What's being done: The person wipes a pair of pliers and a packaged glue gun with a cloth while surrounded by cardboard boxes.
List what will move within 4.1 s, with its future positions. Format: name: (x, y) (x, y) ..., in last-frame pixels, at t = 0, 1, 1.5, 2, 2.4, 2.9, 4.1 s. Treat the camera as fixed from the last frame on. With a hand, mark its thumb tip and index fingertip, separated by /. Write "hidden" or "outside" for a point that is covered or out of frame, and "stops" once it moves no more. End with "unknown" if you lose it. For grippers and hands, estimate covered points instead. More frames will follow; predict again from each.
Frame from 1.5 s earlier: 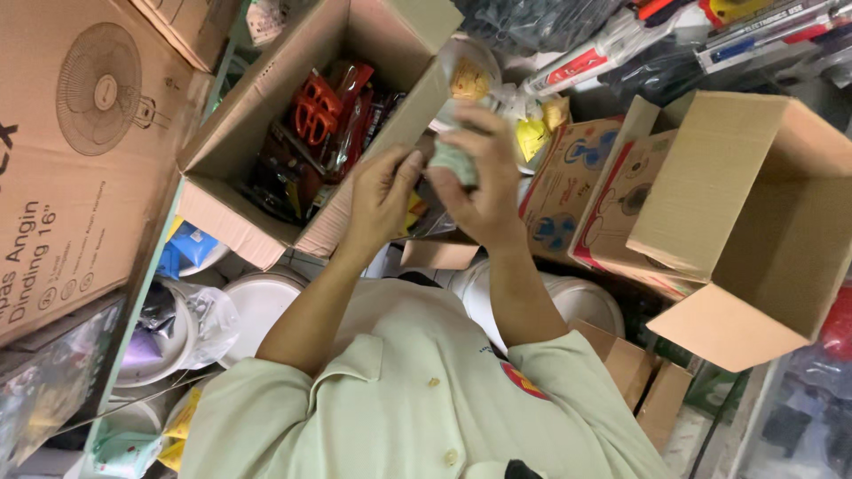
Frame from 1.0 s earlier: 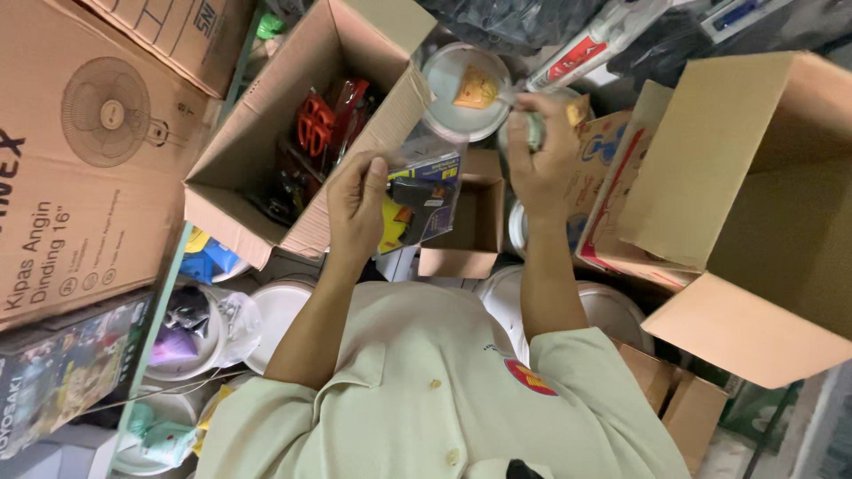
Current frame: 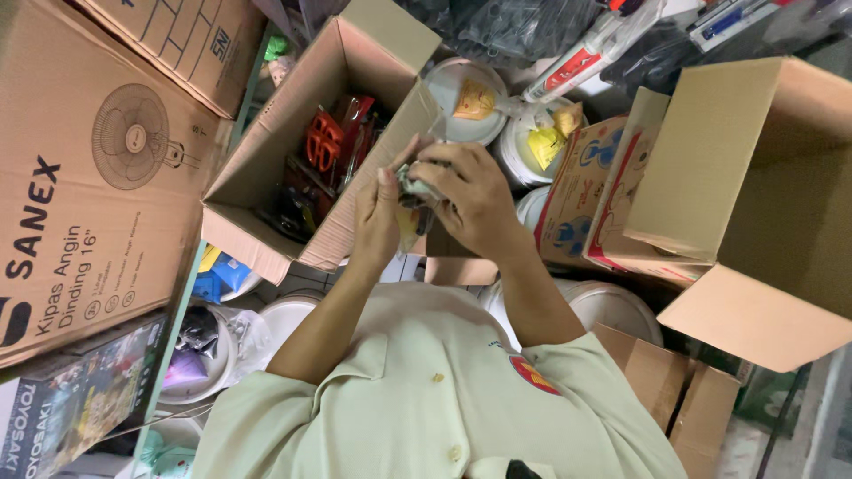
pale green cloth: (418, 184) (444, 149) (419, 187) (407, 190) (393, 194) (421, 211) (499, 156)
packaged black glue gun: (414, 200) (401, 197) (394, 202) (388, 199) (389, 160) (378, 169) (374, 171)
left hand: (384, 165)/(418, 140) (364, 163)/(400, 141) (359, 173)/(392, 149) (337, 162)/(380, 139) (335, 146)/(362, 113) (315, 156)/(344, 122) (283, 160)/(333, 123)
right hand: (424, 190)/(419, 169) (445, 170)/(434, 145) (421, 194)/(410, 171) (422, 201)/(417, 179) (401, 207)/(398, 180) (420, 225)/(414, 201) (488, 173)/(492, 148)

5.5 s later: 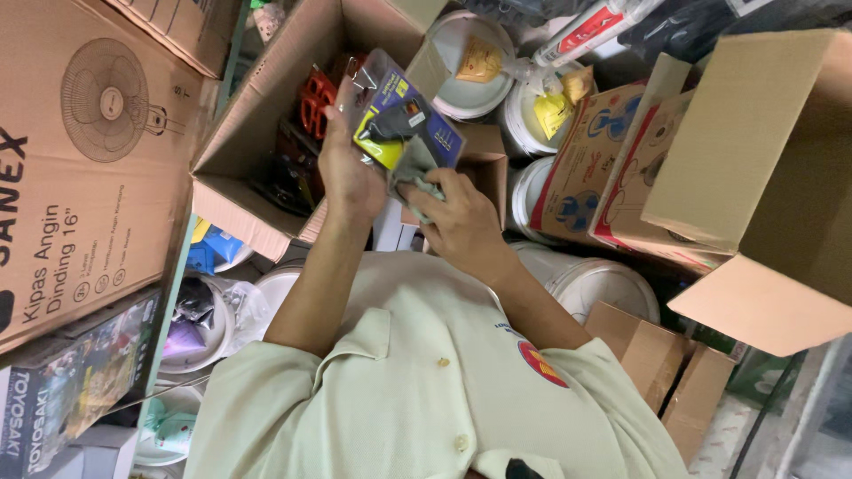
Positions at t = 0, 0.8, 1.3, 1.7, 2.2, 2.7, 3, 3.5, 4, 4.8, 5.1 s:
pale green cloth: (418, 189) (442, 182) (486, 146) (486, 162) (475, 183) (456, 229) (460, 222) (434, 146) (444, 166) (449, 156) (417, 177)
packaged black glue gun: (399, 122) (373, 119) (385, 139) (395, 140) (415, 136) (426, 145) (417, 142) (425, 132) (430, 165) (420, 158) (407, 135)
left hand: (325, 112)/(351, 82) (277, 121)/(312, 85) (294, 114)/(336, 94) (302, 120)/(343, 96) (329, 118)/(352, 89) (332, 136)/(369, 84) (349, 108)/(383, 89) (400, 129)/(420, 112) (411, 133)/(433, 115) (394, 121)/(418, 108) (358, 114)/(387, 92)
right hand: (424, 220)/(406, 191) (440, 200)/(434, 170) (486, 164)/(476, 141) (487, 174)/(492, 143) (453, 184)/(474, 152) (466, 189)/(451, 175) (456, 189)/(449, 180) (439, 168)/(440, 130) (441, 183)/(441, 159) (438, 169)/(442, 138) (409, 207)/(400, 168)

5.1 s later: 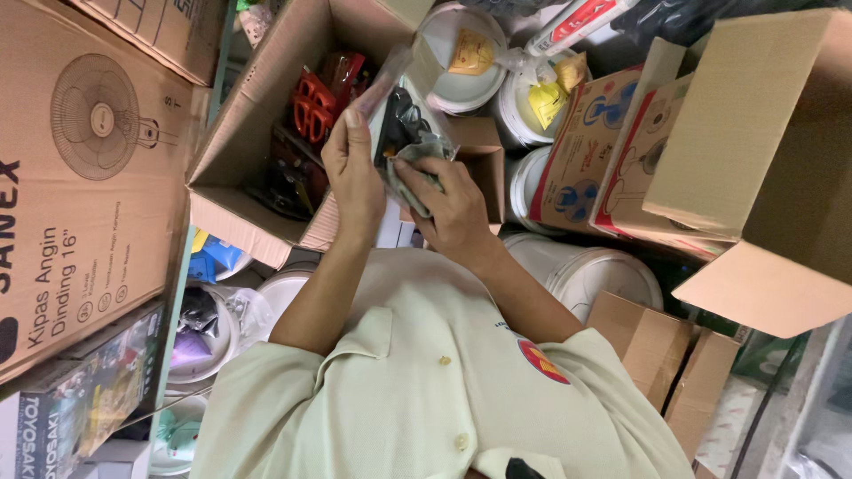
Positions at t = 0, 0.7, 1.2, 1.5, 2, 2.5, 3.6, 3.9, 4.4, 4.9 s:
pale green cloth: (414, 173) (415, 181) (408, 164) (416, 217) (439, 144) (456, 162) (481, 178) (545, 166) (673, 141) outside
packaged black glue gun: (403, 130) (408, 126) (388, 108) (379, 114) (393, 148) (400, 136) (487, 119) (583, 108) (682, 49) hidden
left hand: (353, 110)/(381, 87) (359, 114)/(383, 85) (335, 110)/(360, 80) (297, 115)/(333, 83) (342, 151)/(371, 130) (333, 131)/(360, 119) (447, 122)/(452, 70) (596, 174)/(574, 78) (576, 130)/(548, 26) outside
right hand: (407, 203)/(397, 164) (414, 197)/(414, 161) (419, 203)/(414, 154) (421, 220)/(413, 192) (451, 164)/(433, 124) (465, 192)/(450, 153) (461, 183)/(497, 148) (514, 175)/(534, 171) (625, 130)/(640, 109) outside

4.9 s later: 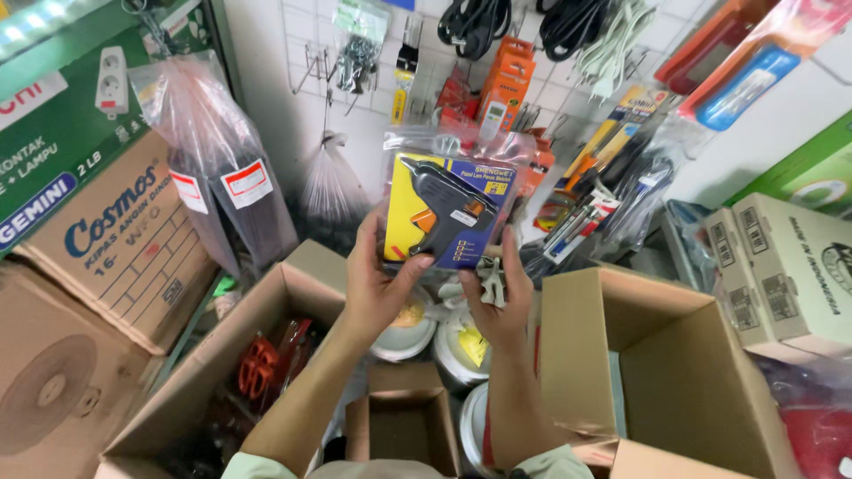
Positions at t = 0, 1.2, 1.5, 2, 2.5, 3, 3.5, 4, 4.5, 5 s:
pale green cloth: (490, 281) outside (456, 9) (431, 43) (388, 239) (376, 356) (331, 376) hidden hidden hidden
packaged black glue gun: (449, 206) outside outside outside outside hidden hidden hidden hidden hidden
left hand: (429, 256)/(393, 202) outside outside (389, 36)/outside (396, 243)/(392, 218) (356, 369)/(339, 330) (324, 392)/(304, 365) (231, 419)/(208, 399) (225, 442)/(207, 437) (224, 437)/(204, 426)
right hand: (467, 274)/(509, 230) outside outside (414, 33)/(429, 2) (410, 245)/(397, 237) (377, 355)/(364, 342) (314, 375)/(318, 375) (255, 386)/(245, 377) (250, 421)/(251, 412) (238, 383)/(240, 377)

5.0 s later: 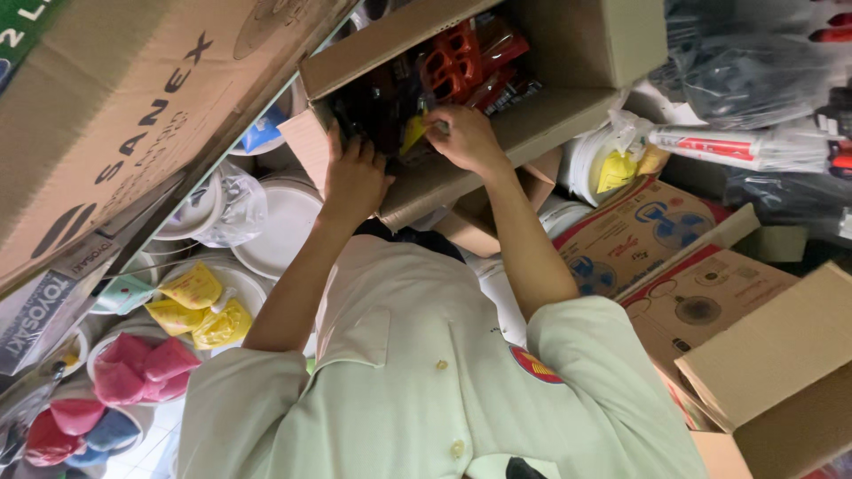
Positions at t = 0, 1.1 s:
tool in yellow card package: (414, 129) (600, 302)
left hand: (392, 180)/(376, 152) (611, 300)/(641, 272)
right hand: (428, 136)/(430, 125) (663, 344)/(685, 348)

